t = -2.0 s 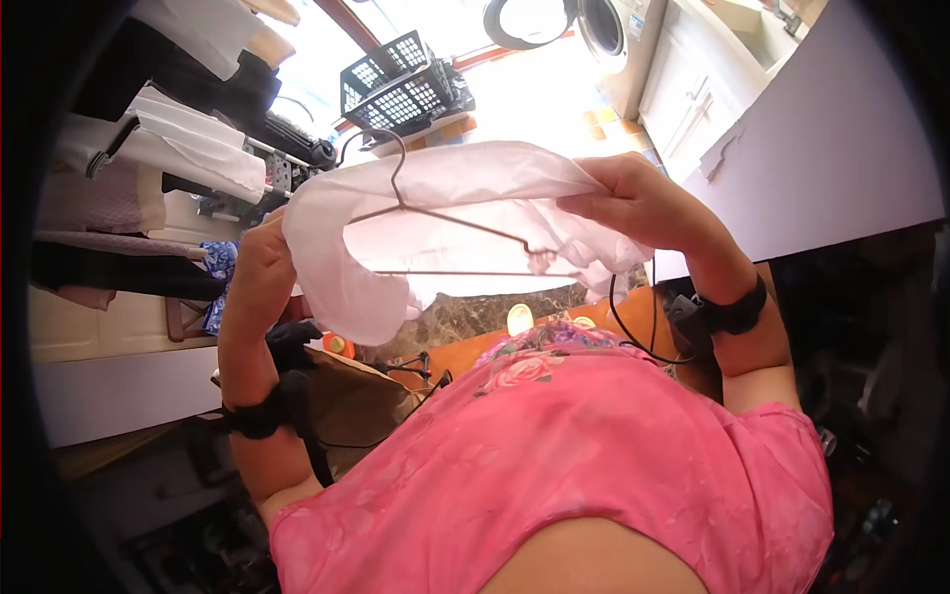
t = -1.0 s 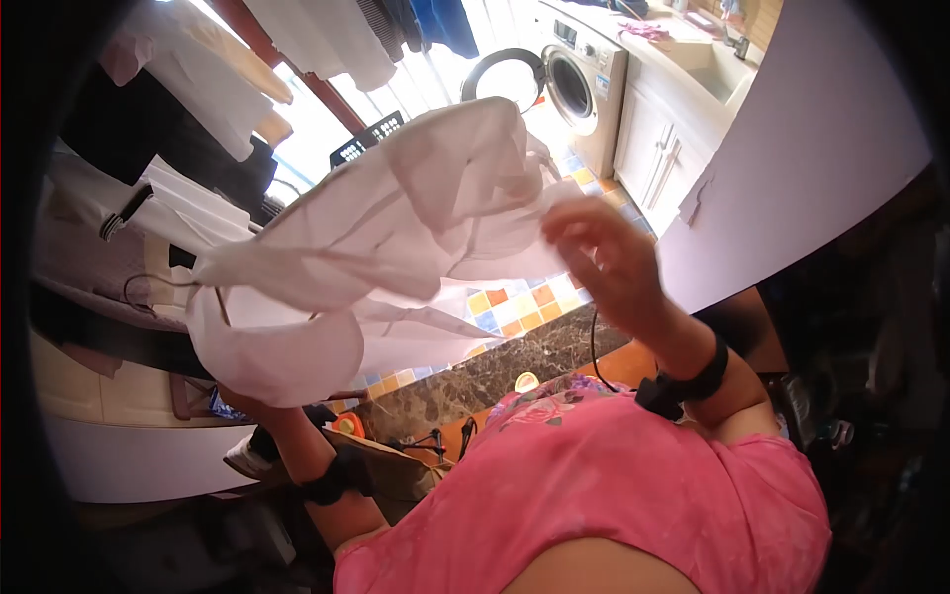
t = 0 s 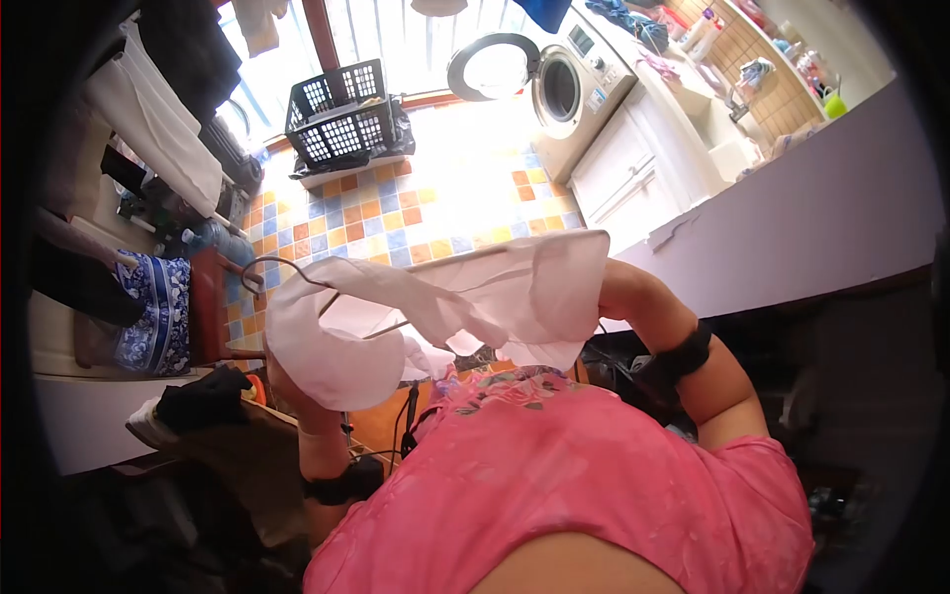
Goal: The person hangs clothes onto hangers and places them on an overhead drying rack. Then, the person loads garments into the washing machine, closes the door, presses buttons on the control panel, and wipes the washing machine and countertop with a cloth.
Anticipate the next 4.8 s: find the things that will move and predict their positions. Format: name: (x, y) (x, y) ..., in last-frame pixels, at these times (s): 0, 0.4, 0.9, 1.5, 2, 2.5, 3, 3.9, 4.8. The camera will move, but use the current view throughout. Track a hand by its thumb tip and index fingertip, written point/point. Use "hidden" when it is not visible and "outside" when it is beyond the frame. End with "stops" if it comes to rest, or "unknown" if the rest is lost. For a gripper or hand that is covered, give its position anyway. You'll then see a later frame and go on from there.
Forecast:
pale pink collared blouse on wire hanger: (430, 309) (394, 279) (406, 267) (376, 254) (392, 247) (405, 245) (408, 250) (368, 245) (416, 263)
left hand: (328, 329)/(296, 309) (299, 327)/(271, 312) (307, 322)/(286, 305) (300, 332)/(282, 320) (313, 337)/(292, 321) (313, 339)/(286, 328) (288, 337)/(252, 320) (251, 335)/(235, 322) (329, 310)/(296, 286)
right hand: (552, 287)/(526, 278) (552, 230)/(558, 219) (597, 212)/(594, 183) (540, 226)/(524, 210) (521, 188)/(514, 168) (552, 155)/(552, 135) (587, 164)/(576, 148) (536, 123)/(515, 133) (553, 220)/(565, 196)

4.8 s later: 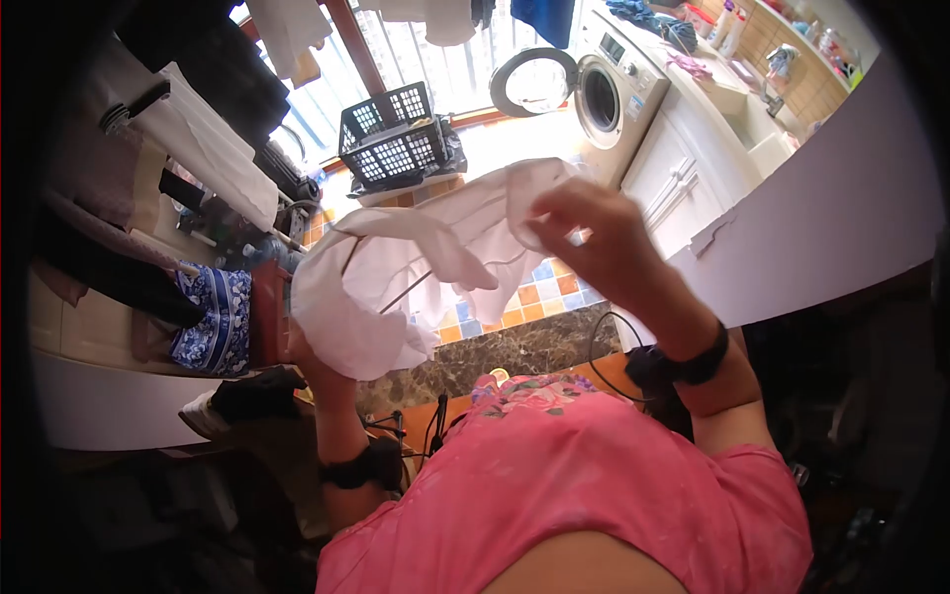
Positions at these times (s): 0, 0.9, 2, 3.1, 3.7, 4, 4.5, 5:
pale pink collared blouse on wire hanger: (423, 267) (492, 309) (480, 315) (528, 326) (520, 328) (516, 324) (510, 305) (494, 283)
left hand: (358, 309)/(331, 288) (402, 320)/(400, 321) (434, 279)/(435, 274) (503, 306)/(508, 296) (483, 301)/(484, 292) (485, 293)/(483, 286) (470, 274)/(464, 271) (395, 270)/(394, 266)
right hand: (534, 224)/(544, 200) (504, 232)/(507, 228) (522, 287)/(518, 278) (580, 285)/(578, 294) (580, 272)/(590, 263) (562, 278)/(574, 273) (537, 284)/(541, 274) (627, 235)/(625, 227)

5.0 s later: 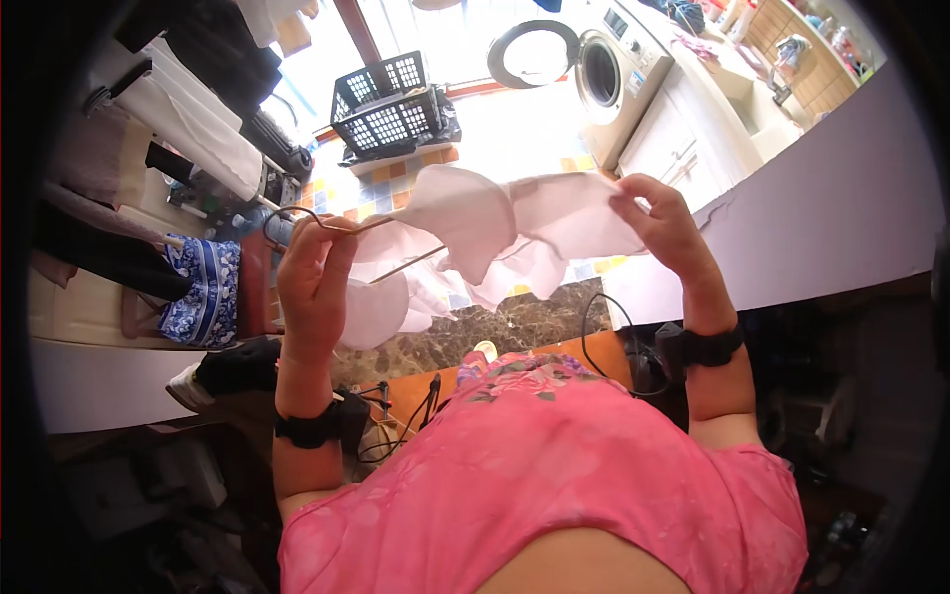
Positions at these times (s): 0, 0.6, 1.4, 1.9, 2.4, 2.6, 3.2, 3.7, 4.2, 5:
pale pink collared blouse on wire hanger: (460, 249) (441, 282) (436, 290) (450, 275) (446, 279) (442, 276) (429, 261) (459, 234) (505, 261) (543, 279)
left hand: (353, 235)/(351, 230) (414, 214)/(409, 212) (396, 232)/(363, 229) (359, 221)/(373, 209) (413, 242)/(392, 241) (408, 229)/(396, 228) (388, 239)/(366, 219) (302, 247)/(306, 231) (409, 230)/(395, 192) (506, 181)/(505, 175)
right hand: (612, 205)/(610, 196) (473, 220)/(477, 202) (450, 219)/(455, 212) (471, 224)/(475, 216) (468, 235)/(474, 228) (462, 241)/(466, 229) (483, 207)/(474, 197) (611, 154)/(591, 145) (591, 194)/(580, 184) (603, 192)/(593, 180)

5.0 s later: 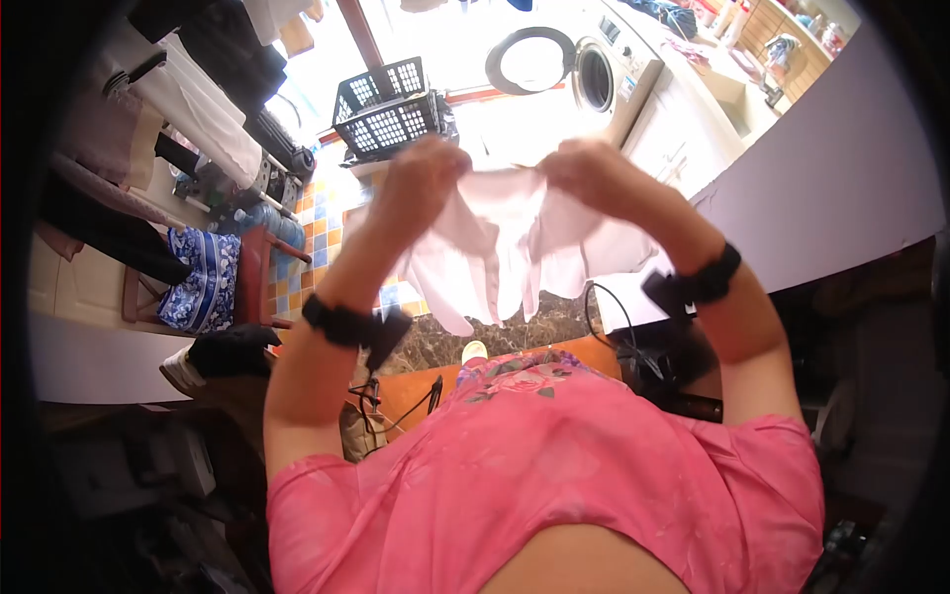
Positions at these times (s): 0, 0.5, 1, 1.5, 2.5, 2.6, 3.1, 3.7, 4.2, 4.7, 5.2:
pale pink collared blouse on wire hanger: (497, 245) (504, 335) (518, 287) (520, 243) (430, 267) (406, 250) (309, 143) (371, 43) (264, 89) (204, 206) (188, 215)
left hand: (459, 153)/(460, 148) (474, 299)/(456, 302) (479, 201)/(485, 212) (506, 151)/(513, 150) (376, 201)/(384, 192) (356, 191)/(366, 183) (293, 96)/(306, 93) (347, 21)/(357, 26) (269, 63)/(279, 71) (183, 164)/(202, 178) (164, 208)/(176, 213)
right hand: (556, 164)/(546, 154) (528, 251)/(521, 244) (568, 232)/(569, 219) (556, 145)/(578, 142) (533, 185)/(526, 156) (503, 183)/(500, 161) (374, 121)/(377, 108) (421, 36)/(421, 35) (314, 81)/(322, 68) unknown

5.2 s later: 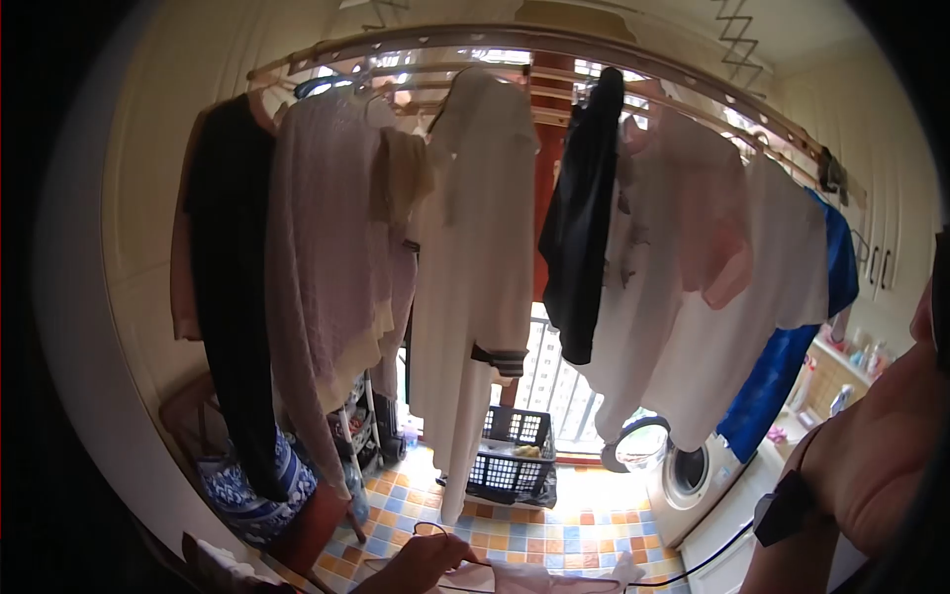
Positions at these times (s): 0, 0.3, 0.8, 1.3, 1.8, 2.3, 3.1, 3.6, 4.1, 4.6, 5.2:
pale pink collared blouse on wire hanger: (512, 579) (471, 587) (444, 564) (424, 560) (399, 553) (499, 523) (341, 440) (323, 435) (328, 450) (364, 508) (315, 533)
white polo shirt with dark trim on hanger: (478, 238) (478, 238) (476, 228) (454, 220) (451, 225) (451, 225) (458, 229) (466, 218) (471, 233) (527, 439) (335, 328)
left hand: (461, 544)/(468, 555) (425, 542)/(436, 547) (386, 539)/(397, 550) (388, 532)/(399, 544) (318, 476)/(338, 494) (412, 401)/(427, 439) (298, 335)/(308, 331) (264, 332)/(260, 303) (287, 344)/(295, 347) (329, 371)/(338, 357) (260, 429)/(273, 428)

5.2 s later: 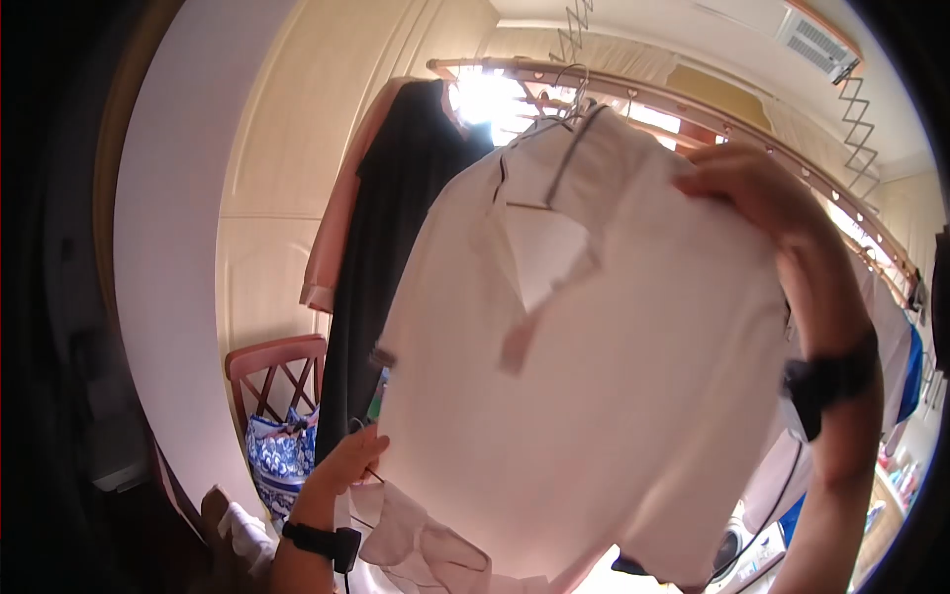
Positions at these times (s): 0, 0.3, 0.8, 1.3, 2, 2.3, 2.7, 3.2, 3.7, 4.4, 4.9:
pale pink collared blouse on wire hanger: (416, 549) (446, 507) (412, 479) (379, 465) (630, 578) (744, 589) (811, 589) (836, 580) (831, 420) (675, 258) (682, 278)
white polo shirt with dark trim on hanger: (579, 364) (509, 264) (506, 225) (492, 239) (441, 213) stops
left hand: (390, 432)/(399, 431) (432, 392)/(437, 385) (413, 416)/(420, 414) (411, 433)/(420, 435) (592, 484)/(592, 491) (738, 498)/(735, 512) (812, 512)/(806, 524) (848, 497)/(843, 493) (688, 360)/(647, 307) (590, 240)/(569, 213) (566, 216)/(549, 199)
right hand: (683, 177)/(685, 193) (558, 110)/(560, 118) (534, 116)/(534, 112) (509, 137)/(504, 129) (668, 548)/(677, 527) (783, 571)/(780, 563) (846, 571)/(843, 568) unknown

